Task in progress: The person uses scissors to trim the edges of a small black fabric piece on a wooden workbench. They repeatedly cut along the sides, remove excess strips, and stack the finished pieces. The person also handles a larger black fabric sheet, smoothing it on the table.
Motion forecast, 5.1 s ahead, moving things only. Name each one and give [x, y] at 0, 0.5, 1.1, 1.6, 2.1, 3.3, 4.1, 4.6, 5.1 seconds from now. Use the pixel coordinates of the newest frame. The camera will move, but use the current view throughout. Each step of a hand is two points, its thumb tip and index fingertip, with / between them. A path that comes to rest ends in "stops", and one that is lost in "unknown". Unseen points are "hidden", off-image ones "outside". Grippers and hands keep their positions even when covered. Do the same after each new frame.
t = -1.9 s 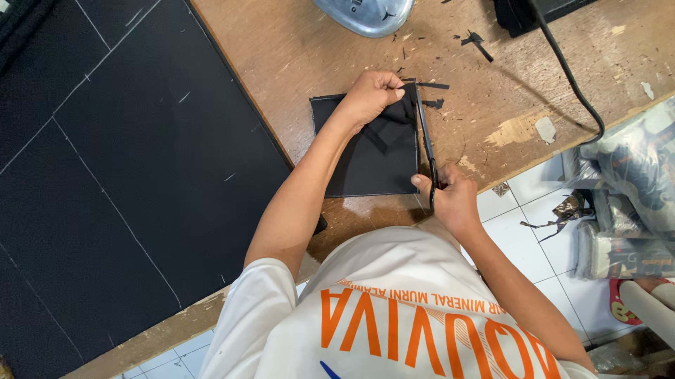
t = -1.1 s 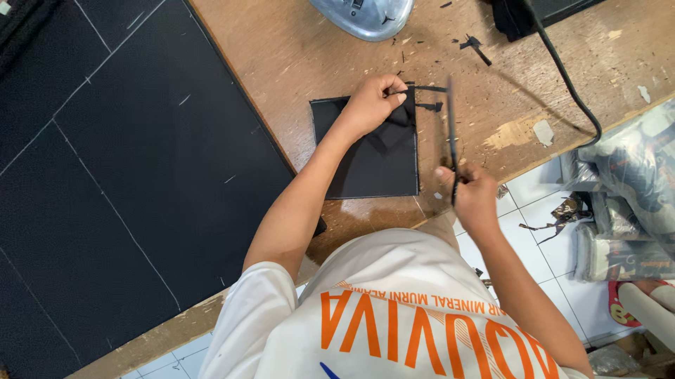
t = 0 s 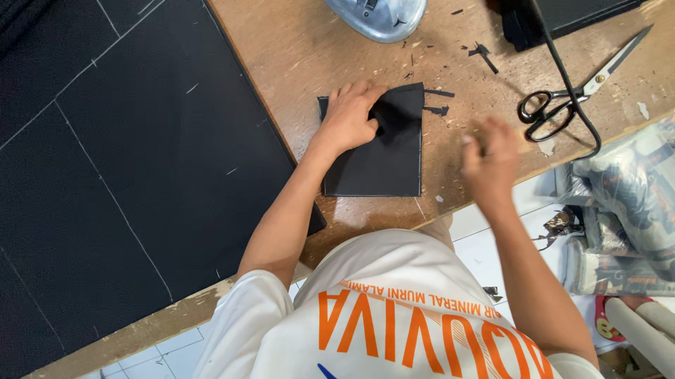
black-handled tailor's scissors: [582, 93] [582, 93] [582, 93] [582, 93] [582, 93] [582, 93] [582, 93] outside outside
small stack of black fabric squares: [373, 144] [375, 145] [375, 144] [402, 172] [425, 182] [425, 117] [404, 113] [401, 113] [419, 108]
long thin black fabric strip: [439, 93] [437, 75] [463, 82] stops
short ragged black fabric scrap: [437, 109] [460, 76] [485, 79] stops
left hand: [370, 123]/[384, 88] [377, 113]/[381, 105] [371, 118]/[369, 86] [357, 152]/[349, 148] [454, 198]/[458, 181] [504, 153]/[492, 149] [391, 165]/[373, 161] [384, 165]/[373, 163] [409, 157]/[397, 153]
right hand: [469, 137]/[476, 121] [446, 116]/[450, 94] [438, 98]/[437, 85] [450, 194]/[453, 193] [585, 206]/[594, 205] [650, 124]/outside [654, 107]/outside [631, 101]/[665, 85] outside

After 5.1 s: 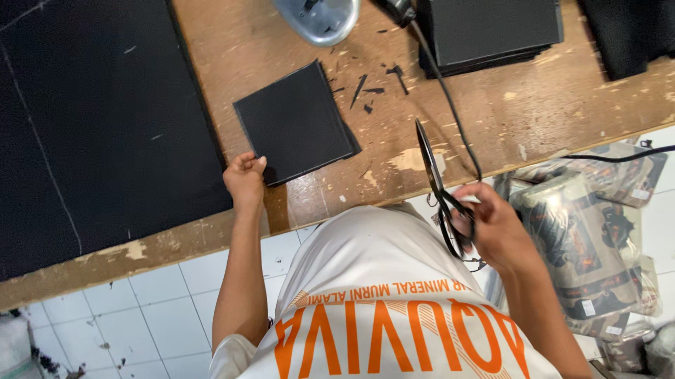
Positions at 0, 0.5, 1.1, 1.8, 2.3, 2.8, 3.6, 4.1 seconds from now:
black-handled tailor's scissors: [440, 192] [563, 110] [475, 23] [475, 23] [475, 23] [475, 23] [475, 23] [452, 21]
small stack of black fabric squares: [295, 123] [302, 134] [261, 78] stops
left hand: [264, 159]/[258, 154] [277, 164]/[260, 152] [296, 139]/[282, 116] [274, 87]/[259, 68] [272, 82]/[257, 63] [272, 84]/[257, 64] [342, 87]/[313, 67] [307, 72]/[284, 57]
right hand: [456, 221]/[459, 197] [561, 140]/[575, 124] [405, 147]/[409, 134] [306, 111]/[297, 90] [305, 94]/[316, 62] [309, 110]/[317, 84] [353, 130]/[352, 107] [435, 45]/[437, 40]

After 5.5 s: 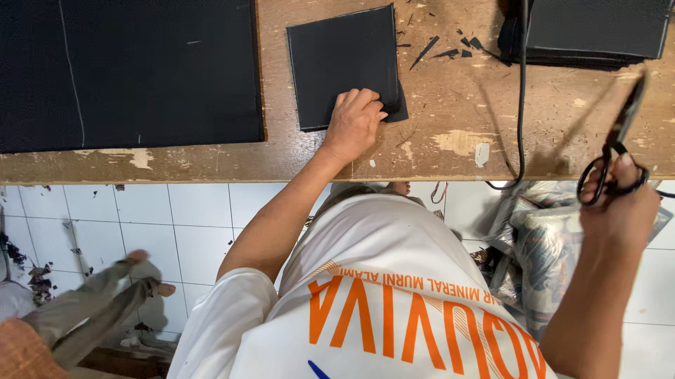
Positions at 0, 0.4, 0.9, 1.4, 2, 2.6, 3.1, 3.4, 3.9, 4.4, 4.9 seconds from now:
black-handled tailor's scissors: [616, 142] [472, 204] [438, 179] [445, 182] [445, 181] [430, 171] [414, 171] [412, 169] [407, 162] [405, 157] [406, 156]
small stack of black fabric squares: [345, 67] [350, 69] [363, 71] [372, 78] [373, 78] [359, 71] [348, 76] [346, 75] stops
left hand: [384, 114]/[381, 109] [389, 114]/[385, 110] [400, 113]/[396, 108] [408, 120]/[404, 110] [410, 119]/[407, 110] [394, 115]/[393, 103] [381, 120]/[378, 109] [379, 119]/[376, 107] [375, 119]/[370, 111] stops
right hand: [625, 161]/[615, 162] [472, 223]/[474, 221] [440, 200]/[442, 210] [444, 203]/[446, 210] [440, 200]/[446, 211] [425, 191]/[431, 202] [407, 188]/[417, 199] [402, 190]/[414, 200] [396, 178]/[407, 193] stops

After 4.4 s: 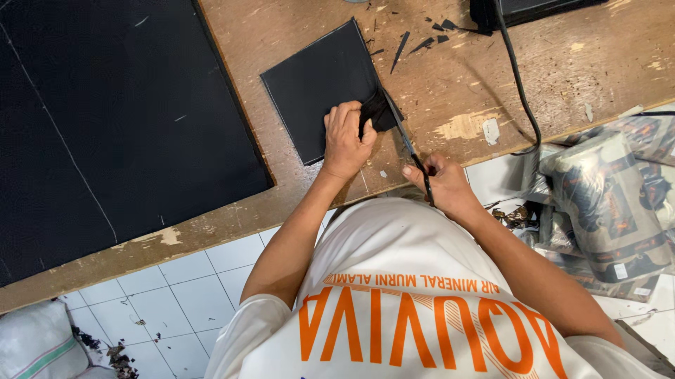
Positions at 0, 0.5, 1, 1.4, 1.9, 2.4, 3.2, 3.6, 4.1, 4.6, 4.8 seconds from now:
black-handled tailor's scissors: [412, 152] [413, 150] [433, 165] [434, 154] [450, 160] [451, 165] [448, 174] [455, 188] [438, 203] [432, 193] [429, 191]
small stack of black fabric squares: [325, 92] [326, 93] [345, 106] [332, 95] [334, 91] [337, 88] [345, 123] [360, 136] [346, 143] [342, 137] [341, 135]
triangular black fabric scrap: hidden hidden hidden [425, 98] [440, 99] stops
left hand: [369, 123]/[362, 117] [370, 125]/[364, 117] [390, 141]/[383, 130] [374, 127]/[367, 120] [382, 127]/[375, 121] [313, 63]/[304, 49] [315, 114]/[295, 90] [399, 104]/[398, 86] [385, 111]/[383, 91] [385, 102]/[387, 94] [381, 101]/[383, 96]
right hand: [406, 171]/[424, 179] [405, 172]/[428, 180] [424, 188]/[447, 195] [423, 173]/[438, 180] [447, 176]/[456, 187] [447, 182]/[457, 191] [443, 195]/[450, 200] [447, 212]/[457, 219] [422, 218]/[439, 223] [414, 212]/[428, 217] [409, 210]/[427, 216]

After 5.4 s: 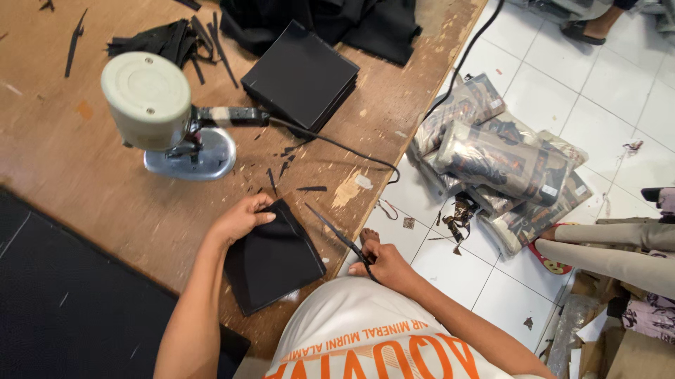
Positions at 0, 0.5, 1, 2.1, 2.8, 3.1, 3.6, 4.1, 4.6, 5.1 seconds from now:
black-handled tailor's scissors: [350, 243] [334, 231] [317, 231] [314, 234] [311, 234] [315, 229] [316, 230] [332, 231] [356, 227] [371, 184]
small stack of black fabric squares: [270, 256] [270, 243] [271, 244] [270, 245] [272, 246] [272, 246] [272, 246] [259, 244] [249, 239] [249, 239]
left hand: [274, 219]/[277, 212] [274, 208]/[275, 200] [269, 211]/[274, 199] [266, 212]/[272, 195] [268, 213]/[273, 195] [267, 213]/[273, 195] [269, 212]/[275, 196] [255, 201]/[254, 187] [245, 203]/[221, 180] [265, 212]/[246, 193]
right hand: [351, 272]/[369, 263] [342, 261]/[360, 250] [319, 264]/[342, 247] [314, 262]/[338, 250] [308, 256]/[331, 244] [314, 256]/[336, 244] [315, 254]/[338, 246] [330, 258]/[349, 254] [352, 257]/[368, 253] [365, 207]/[378, 205]

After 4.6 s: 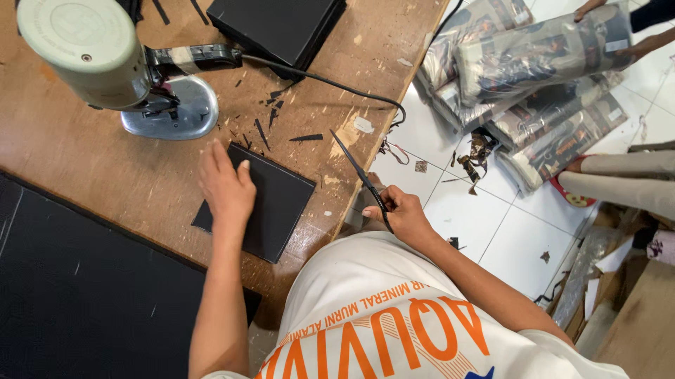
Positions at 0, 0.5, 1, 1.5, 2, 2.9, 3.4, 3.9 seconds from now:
black-handled tailor's scissors: [367, 181] [380, 132] [375, 34] [368, 23] [359, 23] [362, 24] [350, 3] [350, 3]
small stack of black fabric squares: [255, 202] [255, 202] [255, 202] [255, 210] [258, 211] [277, 167] [273, 144] [270, 138]
triangular black fabric scrap: [308, 138] [308, 138] [308, 138] [308, 138] [308, 138] [336, 122] [315, 99] [315, 99]
left hand: [245, 164]/[215, 142] [267, 172]/[244, 153] [251, 179]/[229, 160] [237, 189]/[222, 181] [241, 190]/[229, 183] [292, 142]/[298, 135] [263, 162]/[237, 150] [278, 165]/[244, 159]
right hand: [365, 213]/[382, 207] [375, 158]/[390, 154] [369, 58]/[386, 64] [356, 43]/[375, 52] [355, 60]/[368, 53] [351, 59]/[362, 41] [312, 57]/[314, 40] [279, 168]/[250, 147]

